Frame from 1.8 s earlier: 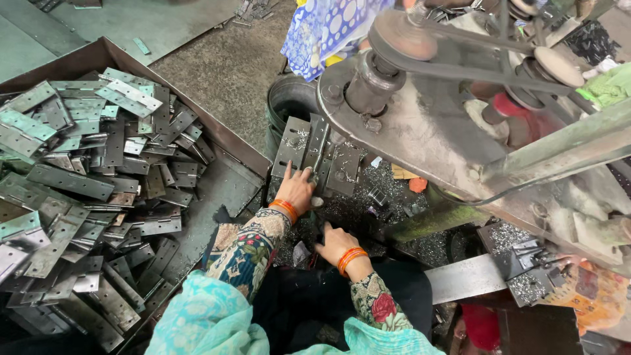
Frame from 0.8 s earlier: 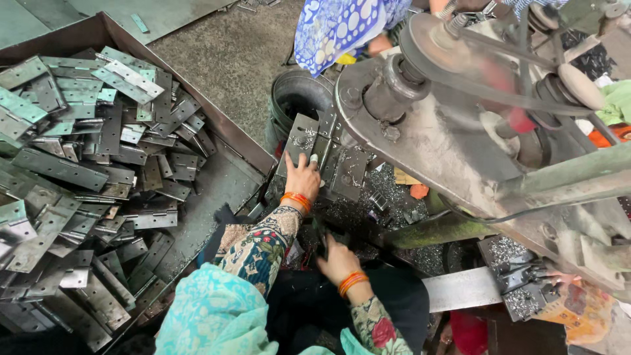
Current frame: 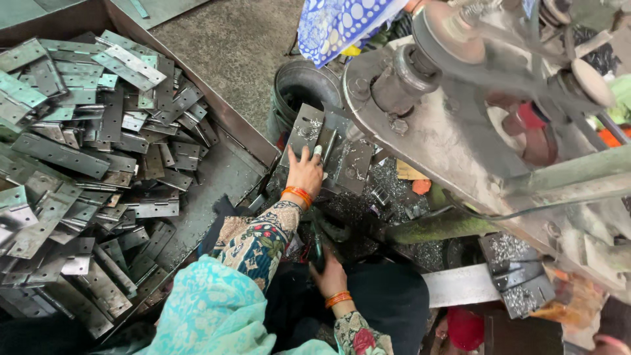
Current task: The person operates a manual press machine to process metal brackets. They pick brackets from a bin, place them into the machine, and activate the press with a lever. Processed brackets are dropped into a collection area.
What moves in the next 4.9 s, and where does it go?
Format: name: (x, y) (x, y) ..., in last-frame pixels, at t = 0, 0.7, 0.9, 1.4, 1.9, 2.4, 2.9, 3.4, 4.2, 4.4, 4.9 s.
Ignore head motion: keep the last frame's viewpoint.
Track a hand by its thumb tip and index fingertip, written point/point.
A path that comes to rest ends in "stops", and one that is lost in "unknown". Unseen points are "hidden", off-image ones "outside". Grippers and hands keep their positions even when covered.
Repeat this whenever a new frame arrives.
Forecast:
steel hinge bracket: (330, 148) (333, 141) (333, 141) (339, 134) (329, 148) (326, 164) (352, 179) (328, 159) (330, 152) (330, 147) (332, 141)
dark press lever handle: (317, 253) (315, 257) (319, 249) (317, 259) (326, 236) (326, 234) (340, 252) (340, 252) (327, 235) stops
left hand: (320, 174)/(317, 169) (322, 168)/(322, 164) (325, 168)/(322, 161) (325, 160)/(323, 154) (317, 182)/(314, 175) (316, 193)/(316, 183) (331, 172)/(330, 163) (322, 190)/(318, 172) (319, 178)/(317, 171) (319, 171)/(318, 167) (323, 169)/(321, 166)
right hand: (311, 264)/(325, 242) (307, 268)/(323, 246) (312, 261)/(326, 235) (309, 267)/(323, 244) (322, 249)/(331, 229) (321, 246)/(331, 227) (365, 193)/(371, 183) (327, 202)/(325, 179) (322, 248)/(333, 224) (322, 252)/(331, 232) (323, 248)/(332, 231)

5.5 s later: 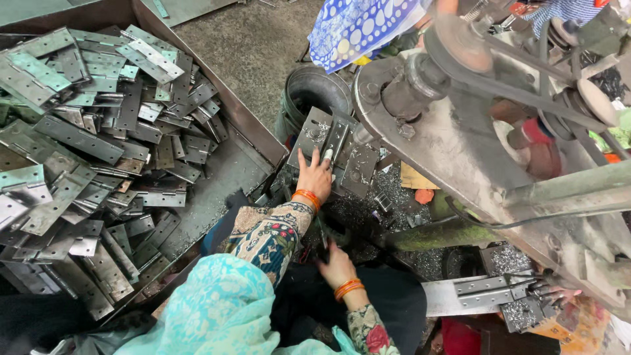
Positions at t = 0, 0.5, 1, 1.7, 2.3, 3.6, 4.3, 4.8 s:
dark press lever handle: (322, 248) (316, 263) (338, 241) (339, 241) (334, 244) (328, 246) (325, 256) (330, 242)
left hand: (329, 175)/(326, 167) (332, 169)/(329, 159) (248, 194)/(243, 181) (206, 202)/(205, 195) (193, 202)/(186, 193) (329, 203)/(331, 198) (324, 191)/(326, 187) (326, 193)/(327, 188)
right hand: (314, 258)/(330, 233) (308, 271)/(323, 248) (335, 253)/(343, 236) (336, 255)/(346, 235) (330, 259)/(338, 241) (320, 258)/(333, 242) (315, 269)/(332, 241) (324, 256)/(336, 235)

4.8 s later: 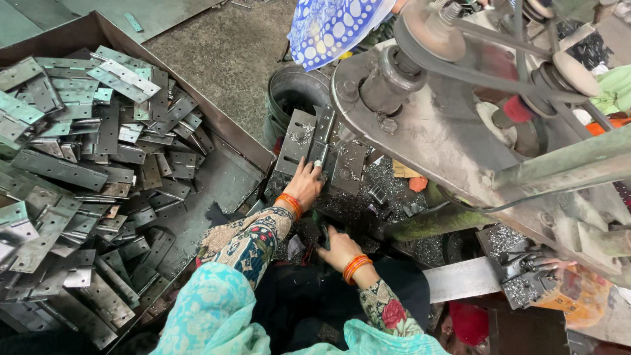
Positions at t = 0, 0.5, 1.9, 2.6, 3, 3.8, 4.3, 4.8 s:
steel hinge bracket: (322, 141) (324, 141) (326, 150) (323, 148) (326, 142) (329, 138) (319, 155) (317, 171)
dark press lever handle: (324, 237) (321, 244) (324, 242) (323, 241) (312, 255) (312, 259) (321, 234) (321, 237)
left hand: (317, 188)/(318, 183) (317, 187)/(320, 182) (321, 187)/(313, 180) (314, 175)/(314, 167) (318, 169)/(317, 162) (314, 166)/(313, 160) (312, 190)/(305, 187) (308, 197)/(307, 188)
right hand: (320, 250)/(331, 228) (318, 258)/(328, 231) (321, 261)/(330, 233) (317, 257)/(326, 233) (306, 267)/(321, 242) (304, 275)/(317, 253) (317, 248)/(325, 224) (315, 249)/(321, 228)

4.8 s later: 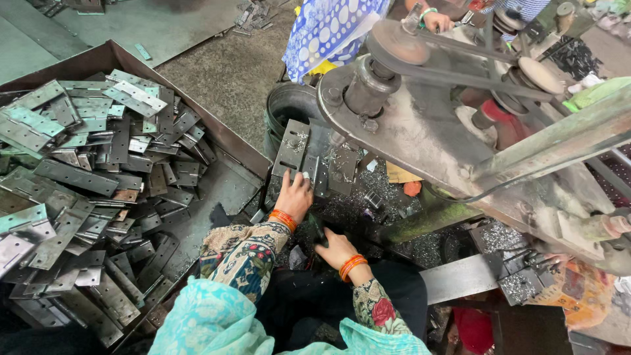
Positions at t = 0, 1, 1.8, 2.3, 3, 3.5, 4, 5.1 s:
steel hinge bracket: (315, 173) (319, 167) (319, 166) (318, 158) (320, 155) (323, 147) (321, 145) hidden
dark press lever handle: (320, 235) (333, 250) (317, 248) (318, 246) (314, 254) (313, 258) (320, 244) (330, 230)
left hand: (307, 197)/(306, 190) (313, 197)/(309, 183) (313, 186)/(310, 174) (309, 179)/(309, 173) (314, 178)/(311, 173) (318, 171)/(316, 170) (318, 174)/(312, 171) (183, 283)/(173, 271)
right hand: (315, 247)/(321, 228) (319, 202)/(318, 183) (313, 262)/(325, 234) (312, 255)/(324, 232) (311, 264)/(323, 238) (306, 270)/(321, 242) (317, 256)/(326, 233) (329, 241)/(336, 223)

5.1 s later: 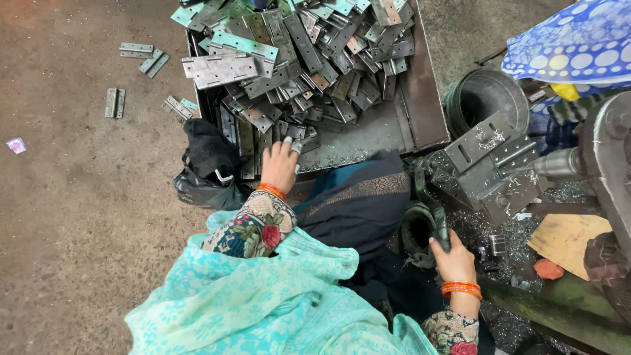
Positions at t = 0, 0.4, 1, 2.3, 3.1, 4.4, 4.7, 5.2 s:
left hand: (295, 168)/(295, 153) (276, 145)/(247, 126) (276, 132)/(250, 124) (286, 162)/(264, 145) (291, 153)/(279, 141) (268, 142)/(245, 127) (270, 144)/(244, 127) (246, 143)/(244, 137)

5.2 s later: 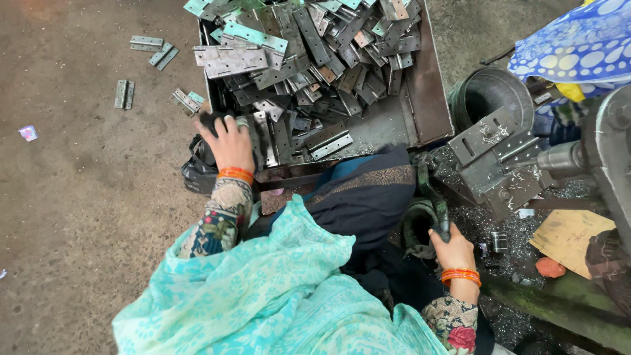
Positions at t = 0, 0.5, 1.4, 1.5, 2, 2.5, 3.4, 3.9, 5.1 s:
dark press lever handle: (443, 223) (445, 229) (443, 228) (445, 227) (440, 248) stops
black cloth: (219, 133) (214, 82) (198, 137) (190, 137) (236, 162) (324, 175) (291, 169) (174, 141) (221, 187)
left hand: (246, 139)/(244, 133) (192, 102)/(174, 77) (167, 118)/(147, 104) (164, 120)/(150, 110) (210, 123)/(198, 94) (296, 160)/(285, 120) (283, 152)/(270, 98) (66, 111)/(16, 92) (224, 112)/(202, 113)
right hand: (432, 231)/(443, 228) (435, 229)/(446, 225) (440, 227)/(453, 219) (441, 227)/(452, 222) (435, 206)/(457, 183) (343, 156)/(345, 151) (300, 197)/(307, 160) (270, 185)/(256, 158) (286, 164)/(291, 153)

